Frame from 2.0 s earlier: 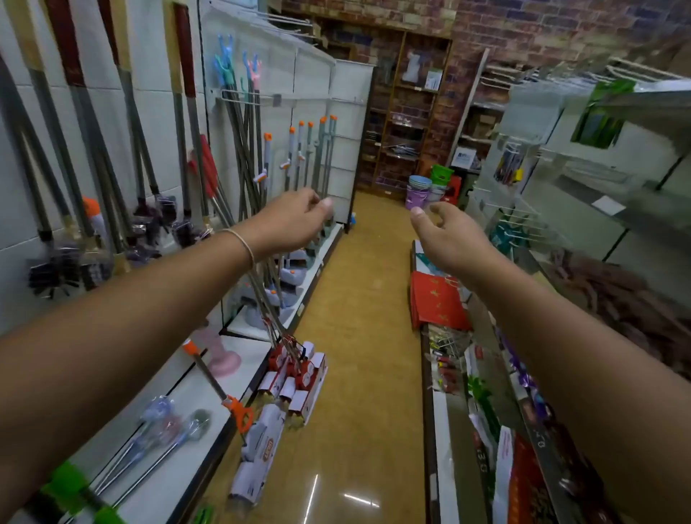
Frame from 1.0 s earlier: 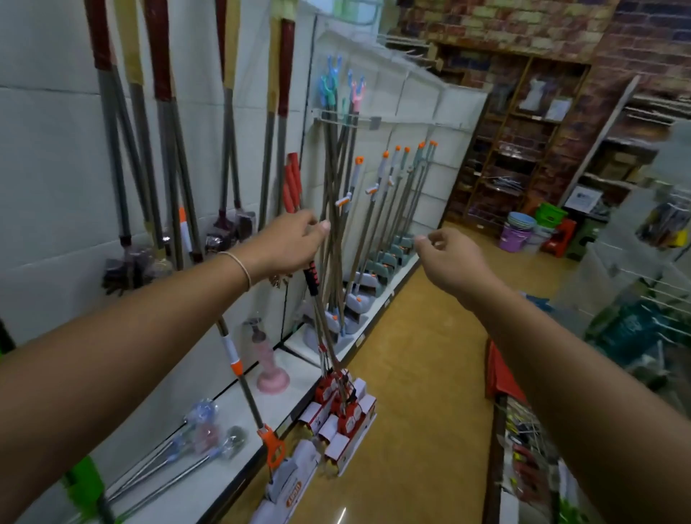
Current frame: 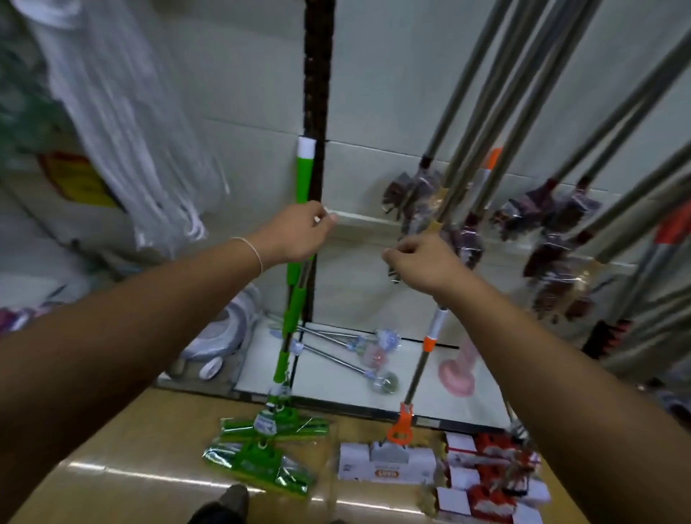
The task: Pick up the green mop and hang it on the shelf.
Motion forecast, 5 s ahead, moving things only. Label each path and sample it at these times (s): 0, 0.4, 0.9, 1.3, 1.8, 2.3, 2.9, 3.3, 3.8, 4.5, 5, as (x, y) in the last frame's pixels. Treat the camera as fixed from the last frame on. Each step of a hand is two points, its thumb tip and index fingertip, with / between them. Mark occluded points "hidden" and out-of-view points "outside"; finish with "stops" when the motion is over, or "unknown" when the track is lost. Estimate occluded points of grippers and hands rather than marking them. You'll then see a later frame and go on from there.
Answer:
green sponge mop: (294, 311) (294, 311) (294, 311) (300, 312) (287, 329) (272, 358) (269, 379) (320, 384) (542, 498) outside outside
left hand: (334, 214)/(325, 227) (272, 249)/(268, 257) (271, 274)/(271, 277) (264, 292)/(267, 290) (266, 317)/(263, 316) (271, 348)/(270, 339) (262, 381)/(260, 378) (315, 397)/(308, 392) outside unknown
right hand: (385, 250)/(392, 268) (327, 269)/(338, 284) (301, 275)/(303, 285) (300, 266)/(305, 267) (288, 279)/(291, 279) (265, 313)/(270, 308) (249, 338)/(258, 330) (324, 342)/(332, 333) outside unknown

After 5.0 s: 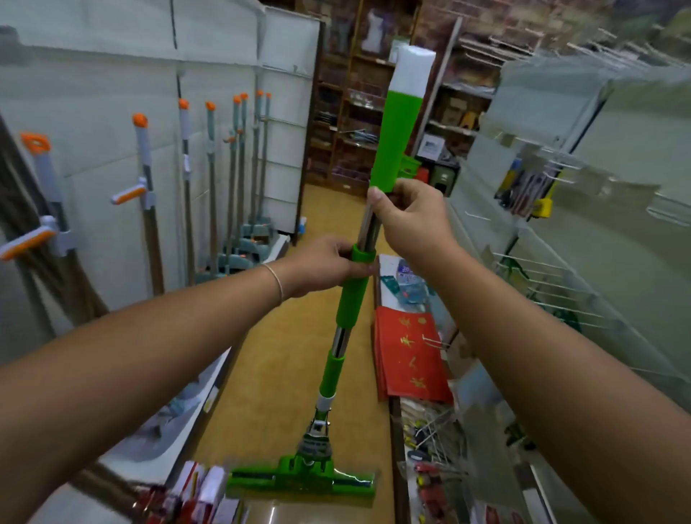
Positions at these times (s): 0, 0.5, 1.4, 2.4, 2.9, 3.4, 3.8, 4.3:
green sponge mop: (353, 292) (370, 236) (385, 180) (409, 156) (431, 152) (440, 138) (446, 131) (458, 117)
left hand: (380, 265)/(373, 268) (390, 212)/(388, 214) (395, 159)/(394, 161) (416, 142)/(417, 143) (438, 145)/(440, 144) (455, 133)/(459, 134) (465, 132)/(467, 130) (484, 116)/(484, 114)
right hand: (371, 187)/(372, 202) (389, 157)/(388, 164) (393, 122)/(395, 126) (420, 114)/(420, 115) (443, 112)/(444, 112) (461, 103)/(464, 102) (476, 95)/(476, 96) (498, 72)/(504, 77)

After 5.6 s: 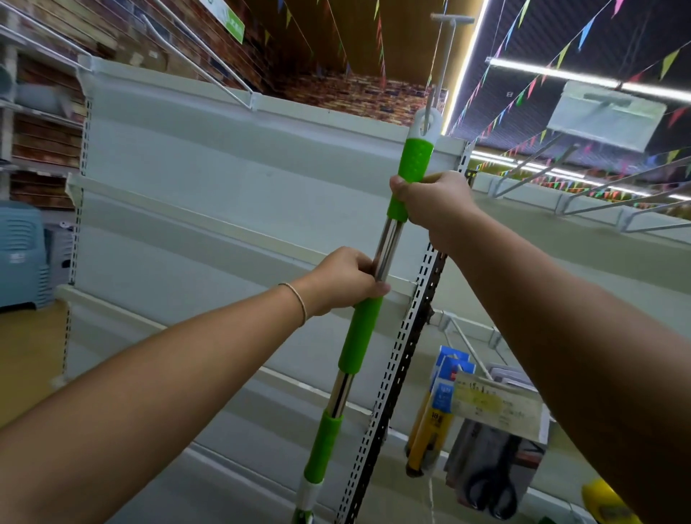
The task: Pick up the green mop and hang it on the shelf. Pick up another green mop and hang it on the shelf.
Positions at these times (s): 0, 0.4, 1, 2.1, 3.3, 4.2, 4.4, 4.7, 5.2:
green sponge mop: (361, 330) (371, 318) (366, 304) (392, 317) stops
left hand: (389, 286)/(386, 282) (393, 278)/(392, 275) (399, 271)/(394, 271) outside unknown
right hand: (392, 174)/(408, 190) (397, 180)/(411, 194) (401, 182)/(409, 199) outside unknown

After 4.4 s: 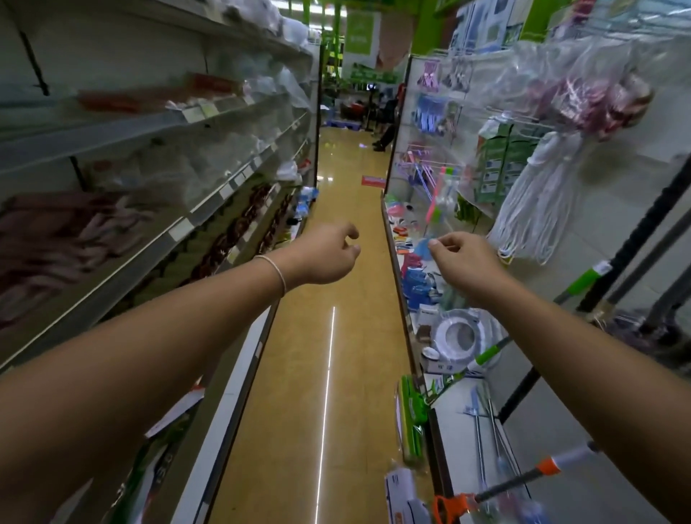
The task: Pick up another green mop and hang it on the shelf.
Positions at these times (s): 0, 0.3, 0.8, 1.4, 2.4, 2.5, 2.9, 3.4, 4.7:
green sponge mop: (491, 352) (491, 352) (491, 352) (491, 352) (532, 343) (534, 344) (513, 336) (479, 331) (521, 473)
left hand: (361, 243)/(357, 230) (378, 222)/(376, 213) (420, 199)/(422, 196) (490, 225)/(495, 223) (514, 293)/(518, 296) (512, 296)/(517, 299) (509, 300)/(511, 303) (483, 302)/(485, 304) (474, 327)/(485, 357)
right hand: (429, 238)/(428, 251) (432, 220)/(429, 230) (473, 200)/(470, 207) (541, 224)/(535, 230) (557, 294)/(559, 302) (558, 296)/(561, 304) (534, 288)/(537, 295) (494, 276)/(497, 280) (542, 283)/(523, 312)

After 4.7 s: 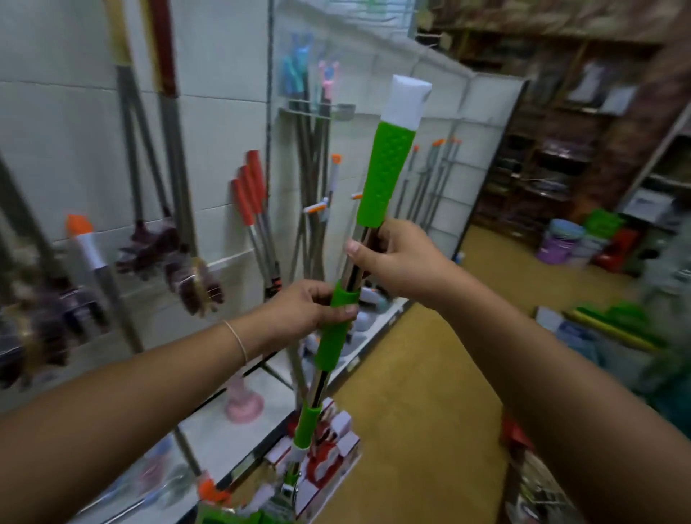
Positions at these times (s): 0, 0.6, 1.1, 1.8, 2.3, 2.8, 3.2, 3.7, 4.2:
green sponge mop: (336, 327) (500, 253) (534, 220) (567, 210) (590, 199) (613, 189) (644, 188) (680, 175) outside
left hand: (356, 313)/(357, 312) (523, 240)/(520, 240) (548, 205)/(553, 203) (578, 201)/(577, 203) (601, 197)/(602, 196) (627, 183)/(632, 182) (663, 181)/(666, 180) outside outside
right hand: (345, 241)/(365, 260) (522, 186)/(519, 195) (559, 167)/(555, 171) (591, 168)/(587, 169) (614, 158)/(612, 164) (641, 154)/(637, 156) (677, 149)/(674, 156) outside outside

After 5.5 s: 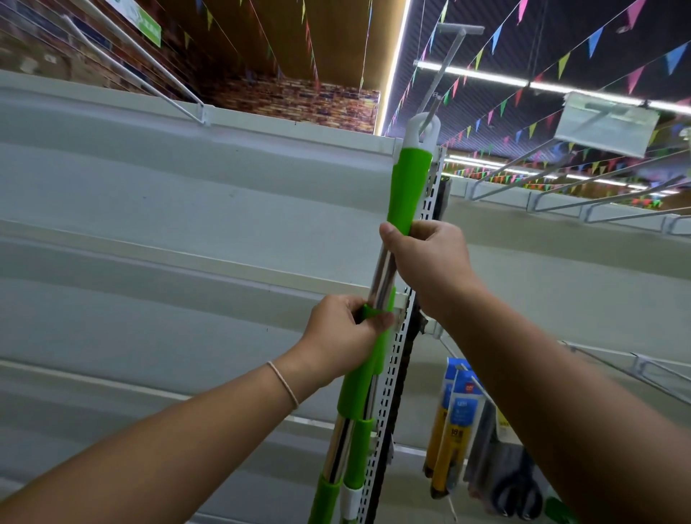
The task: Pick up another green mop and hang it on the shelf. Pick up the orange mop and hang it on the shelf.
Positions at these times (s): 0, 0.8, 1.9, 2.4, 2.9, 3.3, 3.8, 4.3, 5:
green sponge mop: (361, 365) (368, 341) (396, 353) hidden hidden hidden hidden hidden hidden
left hand: (391, 313)/(389, 316) (396, 295)/(392, 302) (584, 328)/(570, 321) outside unknown
right hand: (381, 223)/(384, 241) (378, 225)/(399, 223) (641, 289)/(636, 299) outside unknown

